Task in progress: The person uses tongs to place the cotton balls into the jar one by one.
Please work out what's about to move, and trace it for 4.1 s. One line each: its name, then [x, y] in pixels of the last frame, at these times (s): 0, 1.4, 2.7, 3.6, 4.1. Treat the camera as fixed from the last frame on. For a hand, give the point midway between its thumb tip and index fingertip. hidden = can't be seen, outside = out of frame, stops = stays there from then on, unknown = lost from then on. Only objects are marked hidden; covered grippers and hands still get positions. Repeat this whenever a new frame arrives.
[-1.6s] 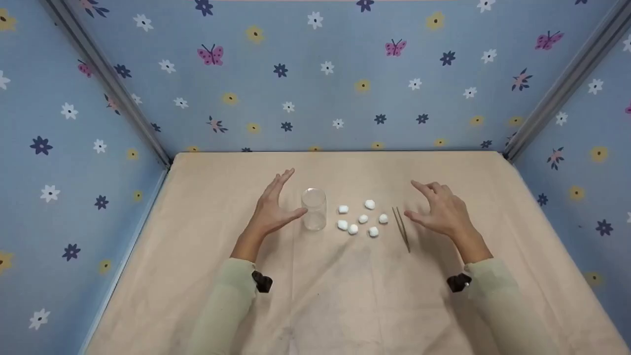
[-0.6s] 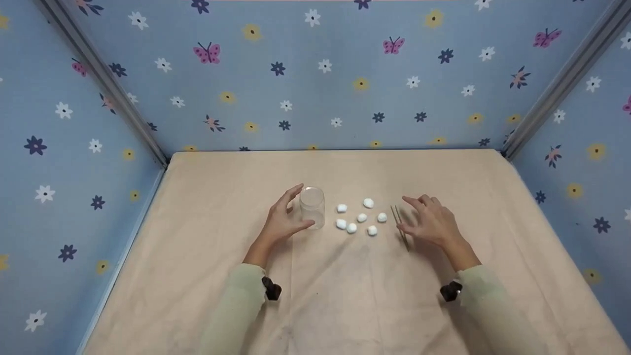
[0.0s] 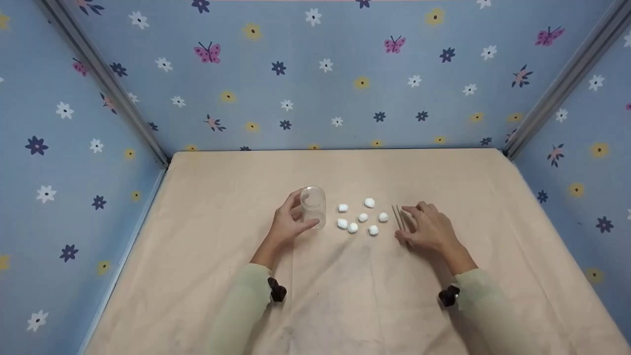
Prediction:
metal tweezers: [400, 225] [401, 219] [405, 217] [407, 217] [410, 212]

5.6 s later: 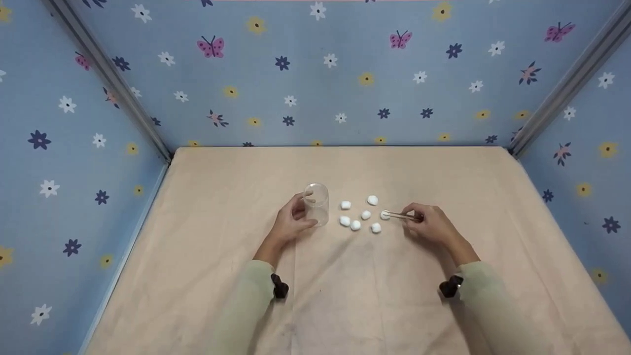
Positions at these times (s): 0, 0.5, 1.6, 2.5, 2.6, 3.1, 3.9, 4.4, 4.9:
metal tweezers: [402, 216] [402, 216] [404, 216] [405, 211] [405, 209] [408, 202] [398, 193] [390, 191] [382, 187]
white cotton ball: [385, 215] [384, 215] [385, 215] [385, 209] [386, 207] [388, 198] [378, 190] [369, 187] [361, 185]
right hand: [397, 214] [395, 215] [398, 214] [400, 210] [401, 207] [403, 199] [395, 191] [385, 188] [378, 184]

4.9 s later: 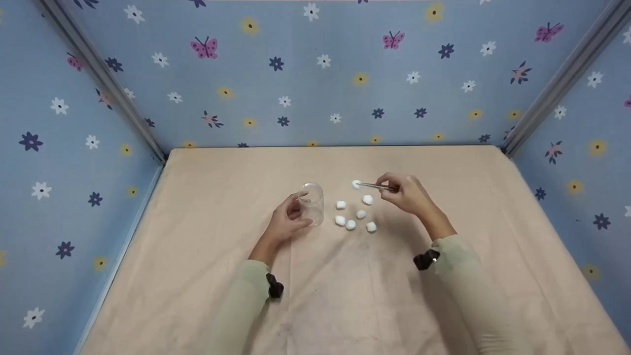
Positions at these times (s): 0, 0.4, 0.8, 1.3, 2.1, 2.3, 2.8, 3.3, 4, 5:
metal tweezers: [377, 186] [370, 186] [364, 184] [356, 183] [339, 184] [337, 185] [334, 185] [334, 184] [345, 182] [369, 182]
white cotton ball: [356, 184] [349, 184] [342, 182] [334, 182] [317, 183] [314, 185] [311, 185] [314, 214] stops
right hand: [372, 184] [366, 183] [359, 182] [352, 181] [336, 182] [333, 183] [330, 183] [331, 182] [339, 179] [362, 179]

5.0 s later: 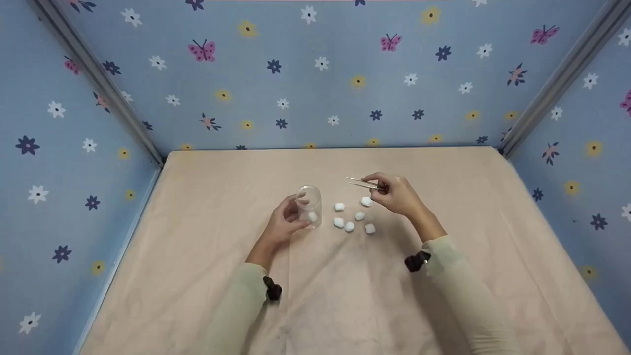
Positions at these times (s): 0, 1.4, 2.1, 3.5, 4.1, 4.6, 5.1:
metal tweezers: [368, 184] [384, 187] [382, 197] [381, 206] [381, 205] [383, 202] [386, 194]
right hand: [361, 181] [377, 184] [377, 194] [378, 204] [378, 204] [379, 201] [382, 194]

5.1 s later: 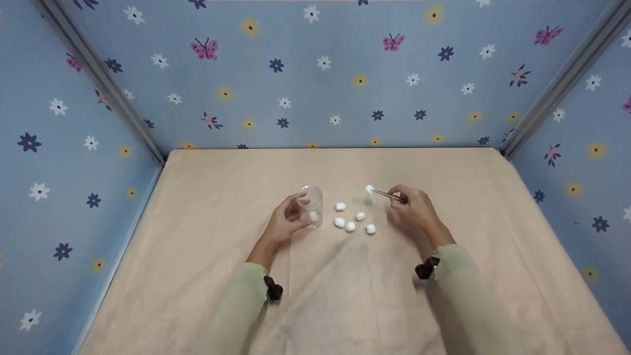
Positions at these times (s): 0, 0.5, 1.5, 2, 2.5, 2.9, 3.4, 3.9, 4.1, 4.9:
metal tweezers: [387, 194] [388, 190] [379, 186] [372, 184] [366, 183] [358, 182] [344, 183] [334, 187] stops
white cotton ball: [370, 189] [369, 183] [359, 180] [351, 178] [346, 178] [337, 179] [322, 180] [311, 184] [310, 185] [314, 221]
right hand: [383, 194] [384, 189] [375, 184] [369, 182] [364, 181] [355, 181] [341, 181] [331, 184] stops

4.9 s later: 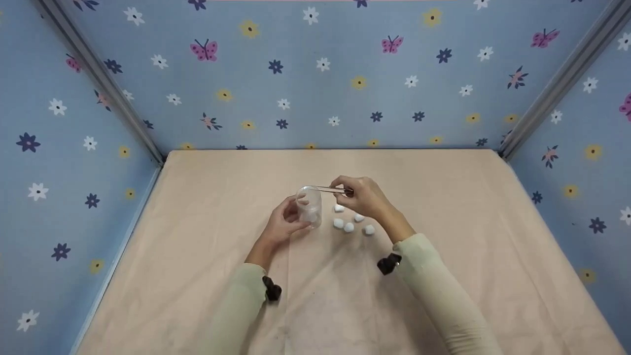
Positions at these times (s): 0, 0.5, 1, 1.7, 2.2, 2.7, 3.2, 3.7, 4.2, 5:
metal tweezers: [330, 189] [331, 188] [337, 189] [346, 192] [355, 193] [359, 194] [357, 199] [357, 203] [356, 208] [354, 209]
right hand: [328, 187] [328, 185] [332, 186] [340, 189] [349, 189] [353, 191] [352, 196] [353, 200] [353, 205] [350, 207]

